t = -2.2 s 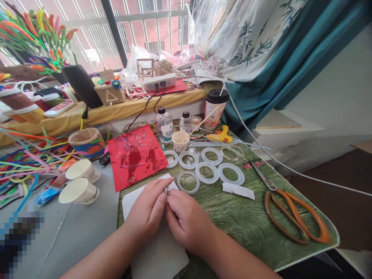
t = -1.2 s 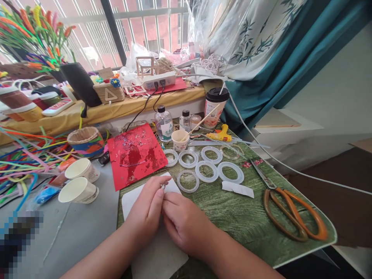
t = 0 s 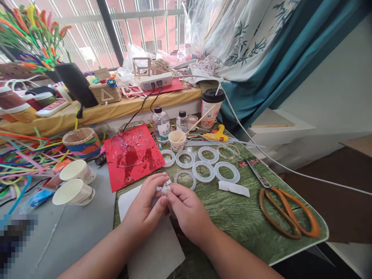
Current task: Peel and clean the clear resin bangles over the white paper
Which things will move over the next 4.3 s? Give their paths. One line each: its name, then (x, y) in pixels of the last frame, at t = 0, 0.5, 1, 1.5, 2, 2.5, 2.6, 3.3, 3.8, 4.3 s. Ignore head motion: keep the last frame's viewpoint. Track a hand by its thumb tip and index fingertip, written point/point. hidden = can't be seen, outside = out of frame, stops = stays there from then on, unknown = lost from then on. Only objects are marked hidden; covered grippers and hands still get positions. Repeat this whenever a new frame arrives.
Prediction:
clear resin bangle: (163, 194) (160, 191) (162, 189) (161, 191) (162, 193) (166, 193) (156, 197) (165, 195) stops
small white sandpaper piece: (166, 188) hidden hidden hidden (164, 194) (169, 188) (168, 187) (167, 191) (172, 183) (168, 188)
left hand: (165, 194)/(169, 180) (161, 190)/(169, 182) (158, 187)/(169, 180) (161, 192)/(171, 179) (162, 192)/(170, 177) (162, 188)/(169, 180) (153, 179)/(162, 175) (164, 199)/(172, 181) (162, 193)/(168, 173) (169, 198)/(172, 179)
right hand: (163, 191)/(164, 205) (163, 198)/(163, 211) (163, 201)/(157, 209) (163, 200)/(163, 211) (165, 198)/(168, 211) (169, 192)/(172, 205) (171, 188)/(173, 202) (166, 193)/(164, 204) (169, 195)/(168, 207) (167, 192)/(170, 203)

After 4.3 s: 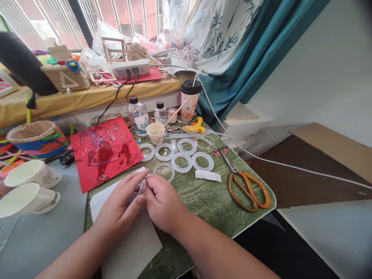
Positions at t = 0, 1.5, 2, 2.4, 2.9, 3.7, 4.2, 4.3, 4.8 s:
clear resin bangle: (141, 189) (134, 190) (133, 190) (140, 188) (141, 186) (124, 188) (136, 189) (140, 190) (135, 189)
small white sandpaper piece: (144, 184) hidden (136, 197) (142, 184) (142, 184) (138, 188) (142, 185) (143, 185) (139, 187)
left hand: (145, 193)/(149, 174) (134, 184)/(140, 176) (136, 186)/(144, 178) (138, 187)/(147, 177) (138, 185)/(148, 177) (114, 167)/(133, 169) (137, 188)/(142, 167) (143, 194)/(145, 170) (136, 188)/(142, 175)
right hand: (143, 187)/(145, 198) (133, 200)/(133, 215) (135, 202)/(135, 214) (138, 198)/(134, 208) (138, 198)/(134, 209) (136, 190)/(132, 204) (132, 189)/(133, 195) (130, 192)/(132, 195) (137, 194)/(134, 207)

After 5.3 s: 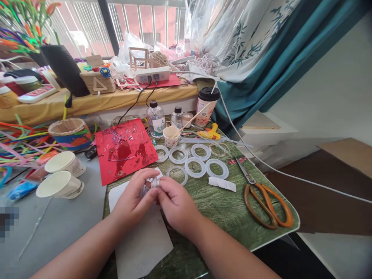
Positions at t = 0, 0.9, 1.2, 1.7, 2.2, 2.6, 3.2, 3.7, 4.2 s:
clear resin bangle: (151, 187) (142, 189) (147, 186) (146, 187) (147, 186) (142, 190) (155, 185) (152, 188) (152, 187)
small white sandpaper piece: (156, 183) (154, 184) (158, 183) (157, 187) (157, 185) (157, 183) (159, 183) (152, 192) (152, 191)
left hand: (154, 185)/(157, 174) (139, 175)/(149, 172) (151, 184)/(157, 183) (151, 182)/(156, 186) (153, 182)/(158, 182) (140, 177)/(150, 175) (155, 188)/(160, 174) (153, 186)/(162, 176) (149, 181)/(159, 175)
right hand: (155, 190)/(155, 203) (152, 190)/(156, 205) (153, 189)/(159, 204) (151, 191)/(147, 199) (153, 189)/(150, 200) (153, 187)/(155, 200) (155, 186)/(156, 198) (154, 194)/(151, 204) (155, 194)/(157, 205)

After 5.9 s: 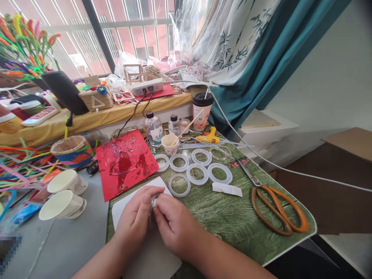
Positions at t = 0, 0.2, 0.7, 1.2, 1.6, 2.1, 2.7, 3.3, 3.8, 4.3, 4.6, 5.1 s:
clear resin bangle: (153, 205) (155, 203) (156, 197) (159, 199) (159, 198) (161, 199) (159, 207) (159, 197) (161, 198) (158, 203) stops
small white sandpaper piece: (155, 201) (156, 198) (158, 198) (159, 196) (162, 192) (165, 193) (160, 195) (159, 193) (162, 195) (158, 202) stops
left hand: (149, 194)/(162, 191) (153, 199)/(161, 185) (155, 200)/(163, 181) (156, 200)/(164, 181) (157, 200)/(165, 182) (161, 202)/(167, 186) (156, 205)/(162, 186) (159, 201)/(164, 184) (158, 202)/(165, 182) (155, 206)/(164, 183) (159, 210)/(164, 183) (156, 204)/(165, 181)
right hand: (155, 209)/(160, 221) (158, 199)/(163, 213) (157, 203)/(165, 219) (159, 200)/(166, 215) (159, 198)/(166, 214) (163, 195)/(163, 208) (157, 203)/(161, 217) (159, 200)/(163, 213) (159, 200)/(163, 215) (158, 210)/(160, 224) (157, 204)/(162, 220) (159, 208)/(163, 223)

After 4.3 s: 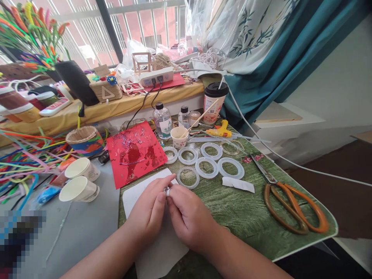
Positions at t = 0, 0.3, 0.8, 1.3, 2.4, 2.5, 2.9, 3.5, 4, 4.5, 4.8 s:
clear resin bangle: (168, 191) (168, 192) (168, 192) (165, 190) (165, 189) (165, 189) (165, 190) (155, 184) (166, 186) (183, 168) (183, 169)
small white sandpaper piece: (169, 191) (169, 189) (170, 189) (166, 188) (168, 185) (168, 185) (167, 188) (184, 180) (181, 185) (196, 172) (195, 171)
left hand: (166, 194)/(174, 173) (170, 198)/(174, 173) (167, 193)/(175, 171) (164, 190)/(172, 172) (160, 185)/(170, 173) (159, 184)/(169, 174) (160, 186)/(171, 173) (157, 171)/(161, 171) (174, 185)/(167, 183) (155, 170)/(152, 189) (160, 174)/(155, 188)
right hand: (169, 198)/(171, 212) (167, 192)/(172, 207) (169, 197)/(173, 210) (167, 196)/(173, 210) (167, 199)/(165, 211) (166, 202)/(162, 211) (166, 202)/(164, 212) (181, 172)/(175, 180) (168, 182)/(172, 188) (186, 165)/(190, 175) (186, 165)/(189, 173)

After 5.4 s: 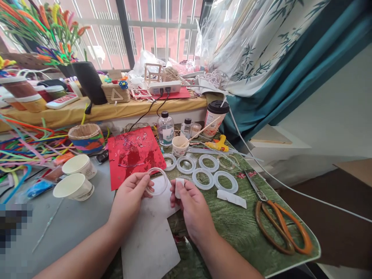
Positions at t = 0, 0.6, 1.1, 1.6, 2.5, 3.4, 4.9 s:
clear resin bangle: (156, 182) (160, 202) (161, 197) (159, 200) (167, 198) (168, 198) (158, 197)
small white sandpaper piece: (180, 186) (175, 191) (161, 198) (168, 193) (168, 195) (169, 193) (159, 204)
left hand: (153, 175)/(152, 179) (167, 199)/(170, 200) (162, 194)/(167, 181) (170, 204)/(170, 183) (169, 207)/(172, 184) (169, 200)/(173, 183) (159, 189)/(163, 183)
right hand: (176, 181)/(171, 186) (176, 184)/(169, 189) (156, 206)/(157, 214) (165, 194)/(161, 199) (165, 192)/(163, 199) (166, 191)/(161, 199) (162, 206)/(165, 218)

